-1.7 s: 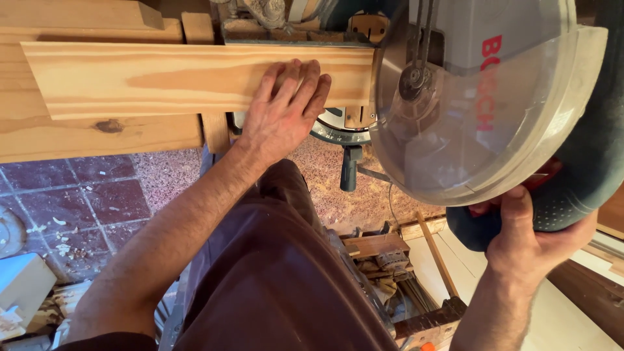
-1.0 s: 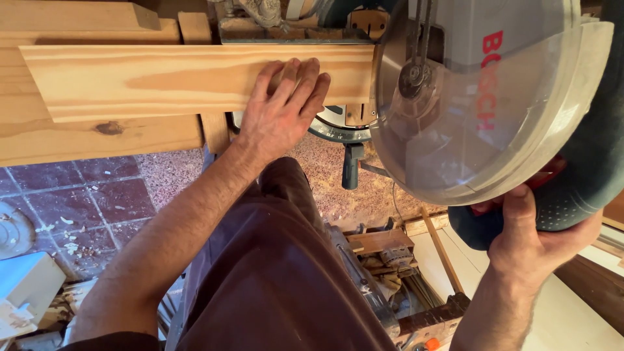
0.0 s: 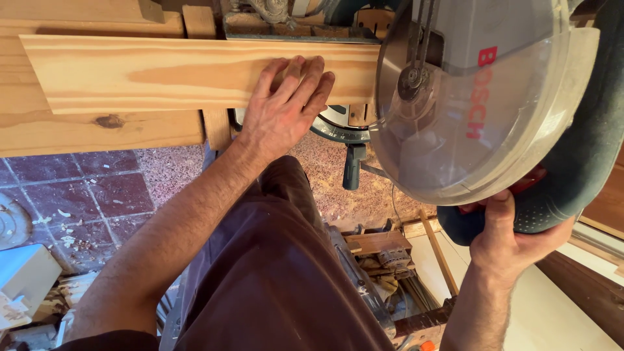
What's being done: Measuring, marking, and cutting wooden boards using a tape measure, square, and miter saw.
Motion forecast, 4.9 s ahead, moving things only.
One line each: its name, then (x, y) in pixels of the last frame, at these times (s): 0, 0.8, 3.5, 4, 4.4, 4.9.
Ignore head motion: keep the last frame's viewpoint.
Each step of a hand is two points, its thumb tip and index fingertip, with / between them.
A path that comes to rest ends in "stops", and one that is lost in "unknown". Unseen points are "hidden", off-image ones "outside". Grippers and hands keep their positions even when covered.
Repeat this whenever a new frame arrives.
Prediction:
pine board with oval grain: (205, 75) (206, 74) (250, 198) (342, 269) (338, 262) (345, 309)
Bosch miter saw head: (483, 103) (475, 104) (587, 97) (587, 97) (587, 97) hidden
left hand: (314, 88)/(326, 73) (312, 87)/(327, 72) (209, 332)/(189, 243) outside/(351, 302) outside/(434, 317) outside
right hand: (496, 189)/(540, 172) (485, 186)/(524, 173) unknown

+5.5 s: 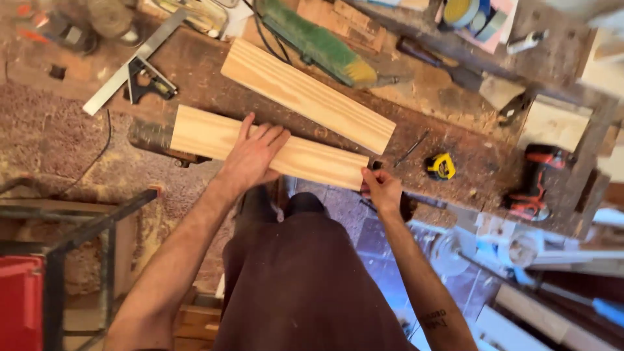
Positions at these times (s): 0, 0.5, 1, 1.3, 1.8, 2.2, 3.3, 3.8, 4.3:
pine board with oval grain: (269, 149) (271, 136) stops
yellow and black tape measure: (441, 167) (438, 167) (286, 195) (385, 167) (372, 170) (344, 168) (368, 177) (366, 177) (385, 191)
left hand: (275, 177)/(286, 136) (260, 137)/(256, 115) (278, 163)/(278, 158) (212, 86)/(213, 90) (280, 115)/(270, 109) (228, 96)/(232, 97) unknown
right hand: (365, 173)/(365, 181) (422, 163)/(449, 155) (272, 184)/(287, 158) (376, 161)/(374, 165) (370, 157)/(368, 162) (338, 154)/(336, 156) (369, 160)/(372, 170) (372, 163)/(374, 170) (380, 169)/(379, 174)

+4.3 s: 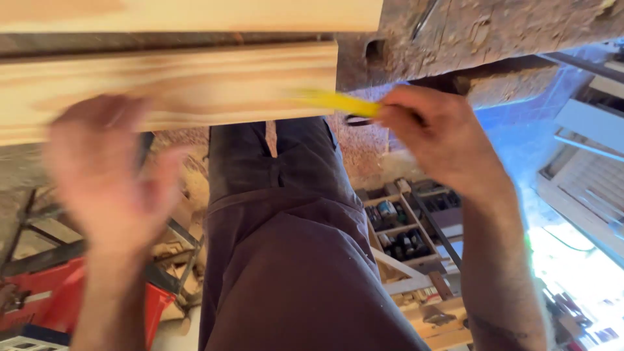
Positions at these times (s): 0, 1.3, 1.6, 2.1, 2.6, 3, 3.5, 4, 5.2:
pine board with oval grain: (146, 90) (321, 328) (331, 331) (344, 333) (343, 326) (343, 319) (340, 315) (337, 308) (338, 310)
left hand: (166, 148)/(122, 103) outside outside outside outside outside outside outside outside
right hand: (381, 109)/(382, 122) outside outside unknown

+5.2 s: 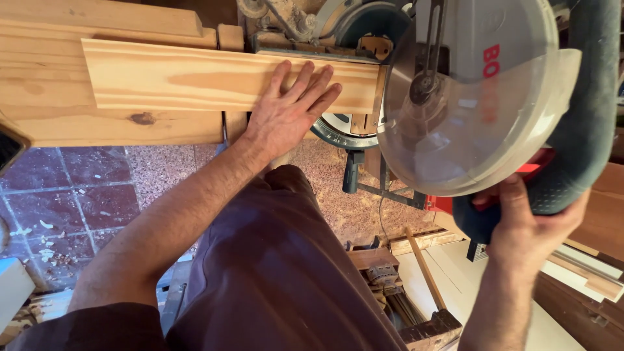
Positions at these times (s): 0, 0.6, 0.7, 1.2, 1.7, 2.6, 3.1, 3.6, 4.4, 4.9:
Bosch miter saw head: (487, 90) (467, 96) (466, 97) (448, 99) (501, 89) (473, 96) (463, 99) (459, 97) (451, 97) (529, 88)
right hand: (510, 171)/(547, 158) (480, 175)/(522, 161) (478, 175)/(514, 162) (450, 176)/(497, 163) (527, 176)/(554, 154) (486, 175)/(517, 164) (470, 177)/(515, 161) (466, 176)/(502, 165) (453, 175)/(488, 162) (571, 171)/(599, 149)

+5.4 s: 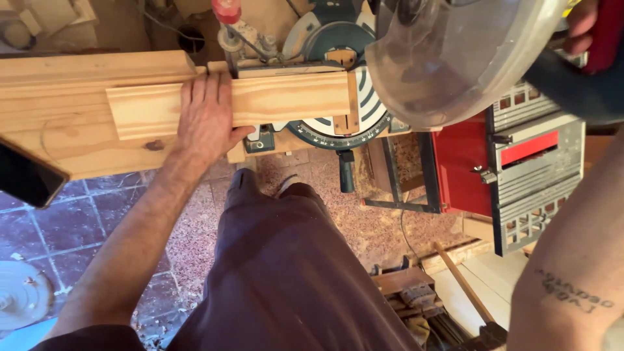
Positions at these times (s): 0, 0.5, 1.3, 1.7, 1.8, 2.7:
pine board with oval grain: (230, 103) (259, 193) outside outside outside outside
left hand: (248, 132)/(229, 73) (267, 238)/(214, 207) outside outside outside outside

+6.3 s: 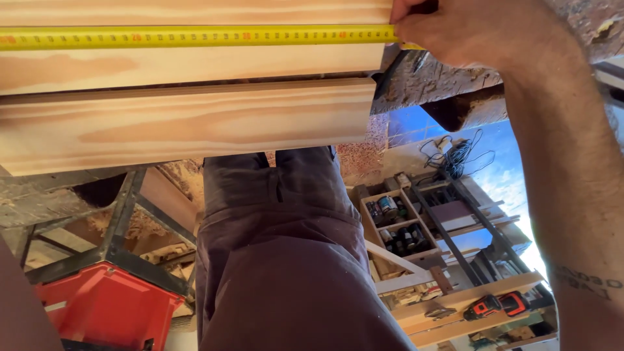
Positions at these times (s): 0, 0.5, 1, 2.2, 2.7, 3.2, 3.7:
pine board with wavy grain: (180, 44) (180, 44) (163, 36) outside outside outside (348, 344)
yellow and black tape measure: (414, 34) (502, 95) hidden hidden hidden hidden hidden
right hand: (412, 23)/(400, 33) (487, 83)/(476, 88) unknown

